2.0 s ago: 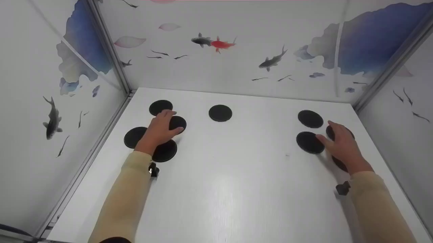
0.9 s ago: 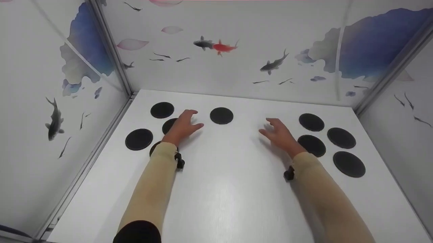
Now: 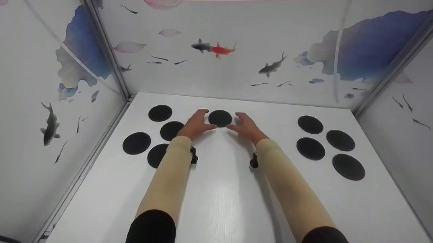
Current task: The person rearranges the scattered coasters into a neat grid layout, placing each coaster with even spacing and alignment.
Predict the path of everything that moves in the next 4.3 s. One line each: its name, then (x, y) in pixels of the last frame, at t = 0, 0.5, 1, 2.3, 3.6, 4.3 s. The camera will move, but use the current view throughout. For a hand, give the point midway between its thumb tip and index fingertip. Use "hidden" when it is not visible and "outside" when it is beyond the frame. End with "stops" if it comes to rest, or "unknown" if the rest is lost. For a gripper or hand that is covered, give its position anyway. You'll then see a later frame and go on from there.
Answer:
round black coaster: (220, 119) (220, 119) (220, 118) (220, 118) (219, 122) (216, 127)
left hand: (216, 120) (217, 120) (218, 120) (221, 121) (217, 124) (215, 129)
right hand: (235, 120) (231, 121) (228, 121) (227, 122) (227, 126) (225, 130)

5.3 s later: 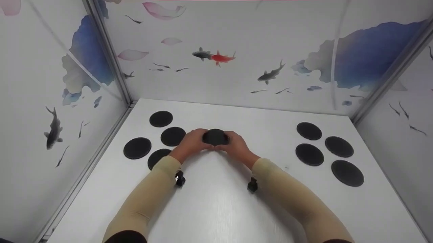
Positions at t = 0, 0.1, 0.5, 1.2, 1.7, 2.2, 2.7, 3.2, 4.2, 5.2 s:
left hand: (215, 141) (215, 142) (215, 143) (215, 143) (215, 143) (218, 140) (230, 141) (255, 144) (301, 149) (307, 153)
right hand: (222, 141) (222, 142) (222, 144) (222, 144) (221, 144) (227, 141) (243, 141) (269, 144) (315, 151) (318, 156)

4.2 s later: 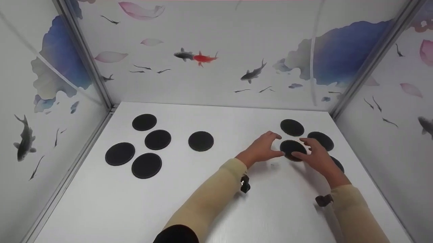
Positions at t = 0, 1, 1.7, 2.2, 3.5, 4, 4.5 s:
round black coaster: (293, 151) (293, 151) (294, 150) (295, 150) (291, 144) (282, 143) (270, 140)
left hand: (285, 146) (290, 149) (294, 152) (295, 153) (290, 147) (281, 145) (269, 142)
right hand: (298, 147) (301, 151) (299, 152) (298, 153) (293, 149) (285, 147) (273, 144)

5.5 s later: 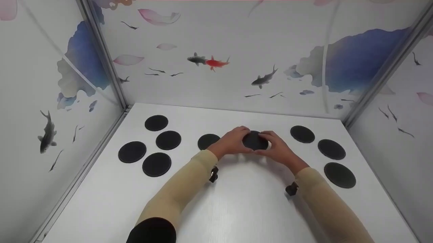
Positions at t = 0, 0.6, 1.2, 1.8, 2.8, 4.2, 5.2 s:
round black coaster: (255, 140) (245, 139) (238, 141) (236, 142) stops
left hand: (255, 142) (245, 141) (237, 142) (236, 144) (235, 146) (235, 147) (235, 143)
right hand: (259, 143) (249, 143) (242, 144) (240, 145) stops

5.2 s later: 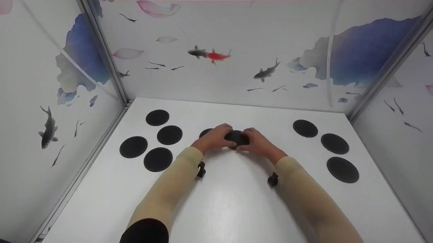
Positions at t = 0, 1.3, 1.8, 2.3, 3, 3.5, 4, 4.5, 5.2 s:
left hand: (237, 138) (262, 142) (289, 146) (313, 153) (338, 161) (338, 165) (337, 170) stops
right hand: (241, 142) (275, 143) (305, 148) (328, 154) (349, 163) (347, 168) (347, 171) stops

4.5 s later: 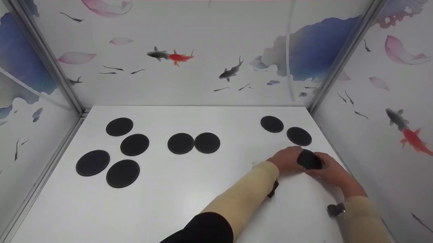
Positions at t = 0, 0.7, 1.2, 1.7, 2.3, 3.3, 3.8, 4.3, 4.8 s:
round black coaster: (309, 159) (308, 160) (301, 153) (285, 145) (268, 139) (248, 136) (239, 136) (236, 135) (234, 136)
left hand: (308, 161) (306, 163) (299, 155) (283, 146) (267, 141) (247, 137) (238, 137) (235, 136) (233, 137)
right hand: (312, 163) (311, 162) (305, 155) (290, 148) (273, 142) (253, 138) (244, 138) (241, 137) (239, 137)

